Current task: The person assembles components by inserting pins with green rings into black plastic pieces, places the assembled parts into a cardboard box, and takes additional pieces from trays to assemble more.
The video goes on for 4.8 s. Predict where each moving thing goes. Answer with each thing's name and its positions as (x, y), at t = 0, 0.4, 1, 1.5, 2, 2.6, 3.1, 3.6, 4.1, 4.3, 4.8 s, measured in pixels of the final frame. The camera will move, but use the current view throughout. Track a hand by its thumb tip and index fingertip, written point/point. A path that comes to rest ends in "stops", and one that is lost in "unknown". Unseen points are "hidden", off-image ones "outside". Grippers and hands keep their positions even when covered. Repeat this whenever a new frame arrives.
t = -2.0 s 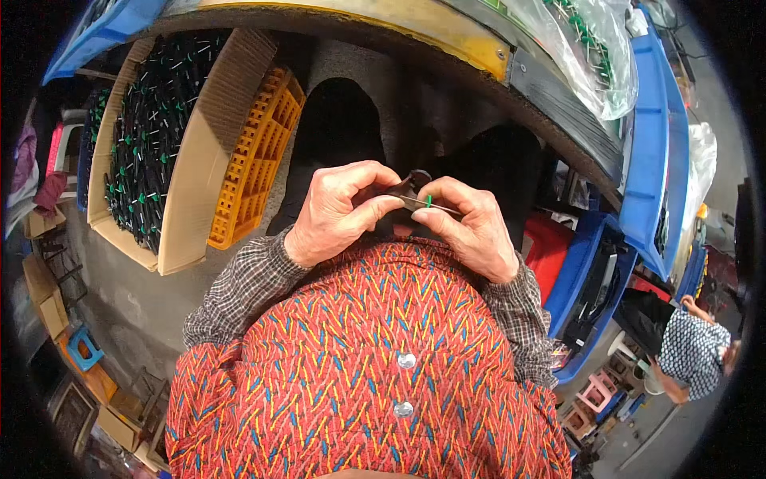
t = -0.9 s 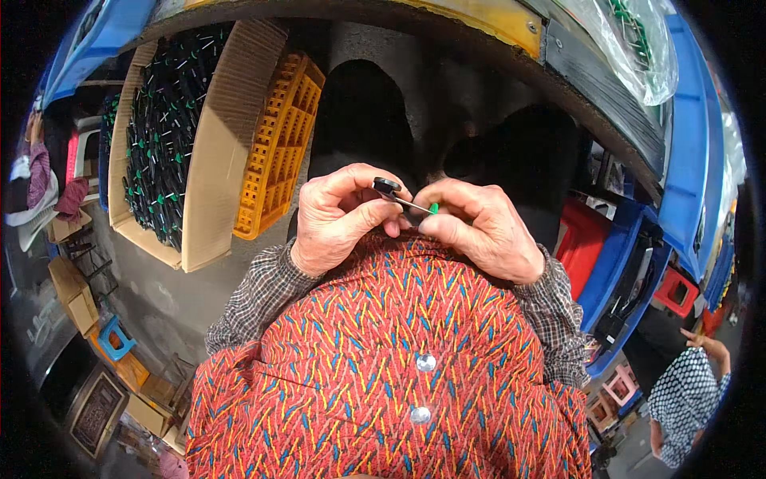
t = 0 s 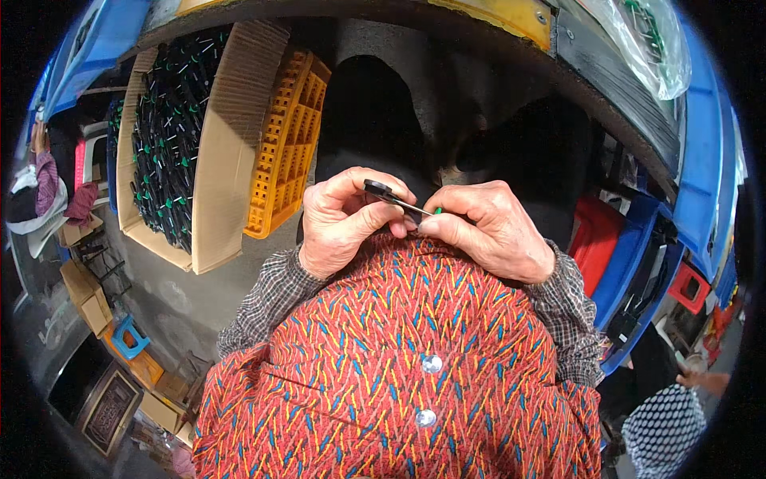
black plastic compass leg: (391, 199) (387, 200) (380, 194) (377, 190) (379, 192) (387, 194) (393, 193) stops
left hand: (395, 209)/(400, 192) (390, 209)/(395, 193) (377, 201)/(386, 184) (376, 200)/(386, 181) (384, 203)/(387, 189) (391, 204)/(393, 192) (397, 211)/(399, 200) stops
right hand: (422, 225)/(427, 225) (421, 223)/(423, 224) (410, 230)/(429, 223) (404, 226)/(428, 219) (404, 227)/(431, 223) (425, 225)/(439, 208) (438, 211)/(447, 204) (423, 227)/(443, 205) (423, 219)/(437, 197) stops

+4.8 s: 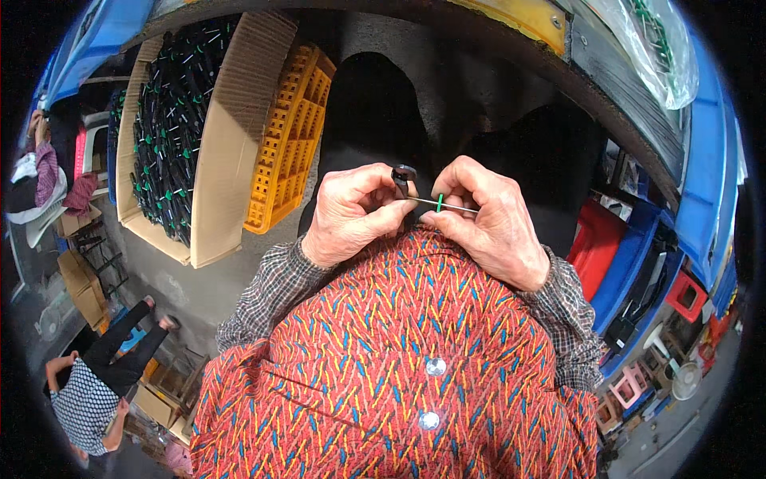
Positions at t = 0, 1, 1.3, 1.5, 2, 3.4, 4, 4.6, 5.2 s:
black plastic compass leg: (402, 187) (427, 187) (447, 195) (456, 197) (463, 190) (461, 189) (460, 188) (460, 187) (456, 183)
metal pin with green ring: (439, 204) (458, 202) (469, 202) (474, 204) (474, 188) stops
left hand: (404, 204)/(406, 198) (427, 206)/(426, 188) (445, 210)/(441, 195) (451, 209)/(447, 194) (456, 201)/(452, 185) (456, 199)/(454, 181) (456, 197)/(454, 180) (456, 195)/(452, 179) (446, 194)/(443, 179)
right hand: (428, 217)/(449, 196) (445, 218)/(458, 200) (458, 220)/(464, 192) (465, 214)/(465, 191) (469, 203)/(464, 188) (469, 200)/(461, 196) (469, 197)/(462, 193) (471, 193)/(463, 190) (473, 196)/(470, 178)

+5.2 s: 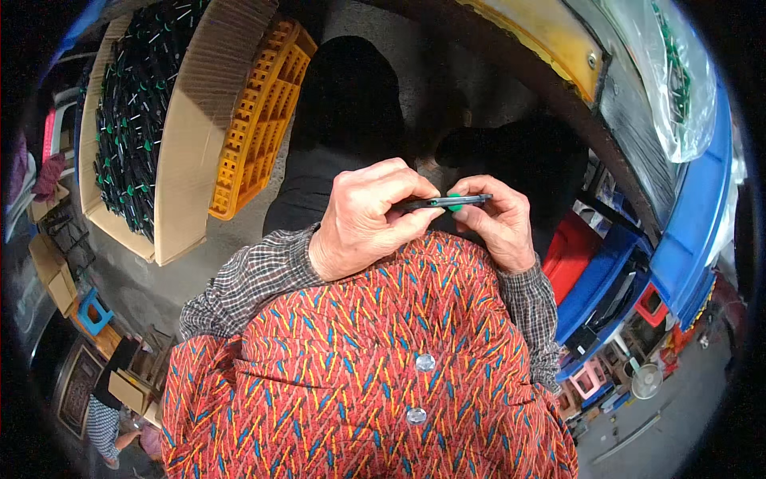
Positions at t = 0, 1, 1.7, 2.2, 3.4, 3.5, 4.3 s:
black plastic compass leg: (439, 202) (408, 201) (411, 200) (411, 198) (404, 208) stops
metal pin with green ring: (454, 202) (427, 210) (436, 211) (432, 207) (430, 217) stops
black plastic compass leg: hidden hidden hidden hidden (694, 219) (695, 219) (708, 256)
left hand: (428, 212)/(427, 197) (429, 221)/(434, 201) (428, 217)/(441, 204) (426, 211)/(436, 200) (424, 225)/(433, 210) stops
right hand: (454, 212)/(452, 191) (442, 215)/(443, 212) (685, 285)/(687, 280) (670, 219)/(672, 216) (692, 227)/(689, 223) (695, 228)/(691, 224) (695, 273)/(699, 258)

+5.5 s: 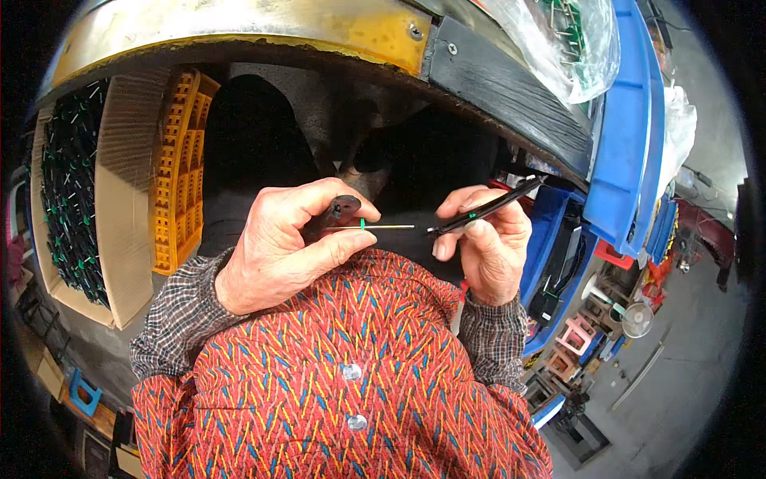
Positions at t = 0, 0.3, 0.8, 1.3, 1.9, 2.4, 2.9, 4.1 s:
black plastic compass leg: (329, 219) (347, 205) (365, 197) (380, 196) (381, 194) (387, 195) (398, 200) hidden
metal pin with green ring: (363, 225) (381, 217) (396, 209) (409, 208) (410, 208) (415, 211) (423, 219) (424, 244)
black plastic compass leg: (481, 212) (465, 214) (455, 214) (462, 216) (458, 217) (461, 223) (466, 237) (431, 226)
left hand: (366, 240)/(366, 221) (384, 231)/(384, 217) (408, 218)/(406, 208) (410, 217)/(409, 210) (414, 216)/(415, 207) (418, 219)/(417, 212) (428, 231)/(426, 220) (388, 262)/(412, 244)
right hand: (470, 224)/(463, 205) (455, 225)/(451, 206) (445, 221)/(446, 202) (441, 223)/(446, 205) (443, 225)/(451, 206) (441, 228)/(450, 210) (460, 229)/(461, 216) (429, 244)/(421, 242)

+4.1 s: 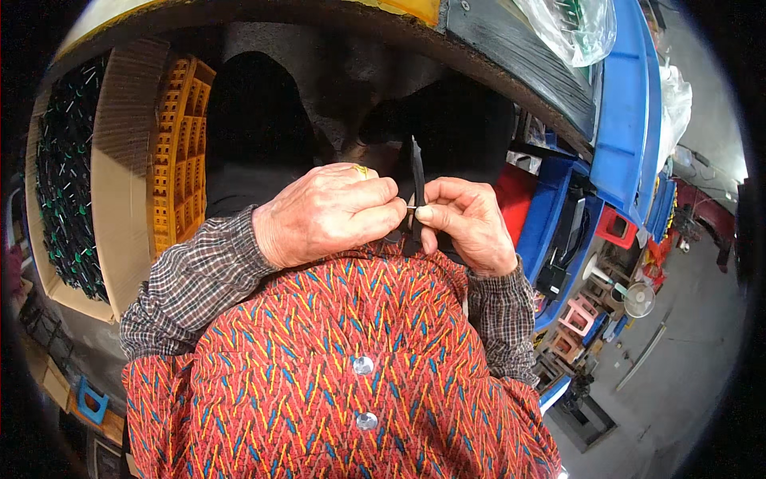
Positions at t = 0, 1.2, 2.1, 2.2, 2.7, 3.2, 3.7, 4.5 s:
black plastic compass leg: hidden (383, 200) (361, 166) (363, 160) (352, 176) (349, 170) (349, 173) (348, 183)
metal pin with green ring: (409, 207) hidden (390, 172) (398, 171) (390, 166) (386, 154) (388, 153) (376, 161)
black plastic compass leg: (418, 192) (416, 195) (423, 168) (427, 164) (422, 151) (414, 128) (417, 126) (398, 136)
left hand: (373, 227)/(397, 207) (382, 207)/(397, 191) (392, 183)/(398, 167) (387, 170)/(398, 167) (376, 140)/(400, 116) (375, 130)/(396, 96) (382, 139)/(402, 81) (363, 109)/(386, 103)
right hand: (416, 209)/(409, 208) (430, 177)/(412, 190) (418, 179)/(419, 179) (420, 176)/(419, 178) (420, 161)/(409, 164) (350, 212)/(435, 111) (367, 194)/(433, 111) (362, 201)/(401, 133)

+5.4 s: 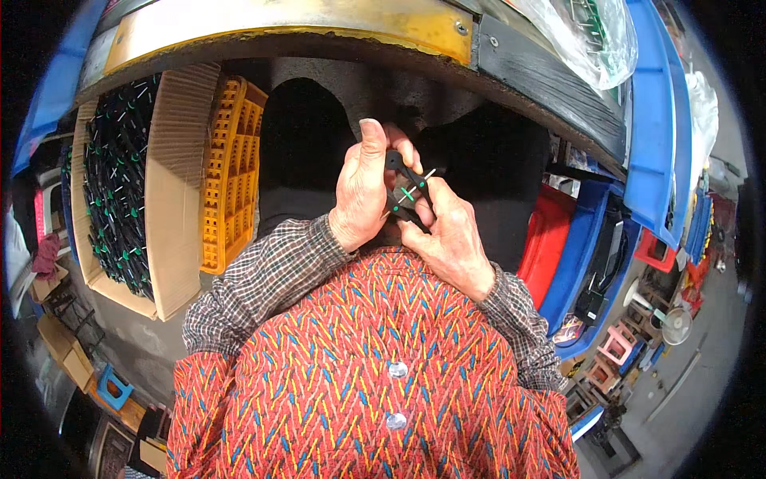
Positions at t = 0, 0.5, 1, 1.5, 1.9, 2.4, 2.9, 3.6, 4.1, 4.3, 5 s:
black plastic compass leg: (395, 201) (405, 194) (398, 191) (391, 195) (387, 193) (390, 196) (390, 195) (392, 197) (392, 197) (392, 197) (380, 192)
metal pin with green ring: (408, 194) (417, 190) (410, 188) (404, 191) (401, 189) (405, 191) (404, 190) (403, 190) (403, 192) (401, 193) (390, 191)
black plastic compass leg: (419, 183) (428, 185) (419, 182) (416, 190) (413, 189) (415, 187) (413, 188) (411, 187) (410, 188) (409, 190) (396, 192)
left hand: (357, 118)/(407, 163) (364, 115)/(414, 136) (400, 173)/(402, 154) (396, 165)/(406, 157) (393, 155)/(404, 155) (399, 160)/(409, 159) (397, 156)/(409, 156) (398, 158)/(408, 158) (397, 159)/(408, 159) (398, 160)/(408, 159) (383, 156)/(394, 157)
right hand: (404, 221)/(425, 202) (409, 218)/(422, 199) (420, 200)/(412, 201) (411, 203)/(405, 210) (412, 200)/(402, 201) (406, 197)/(399, 189) (402, 204)/(397, 186) (403, 202)/(398, 189) (399, 201)/(397, 187) (397, 203)/(393, 187) (404, 214)/(404, 189)

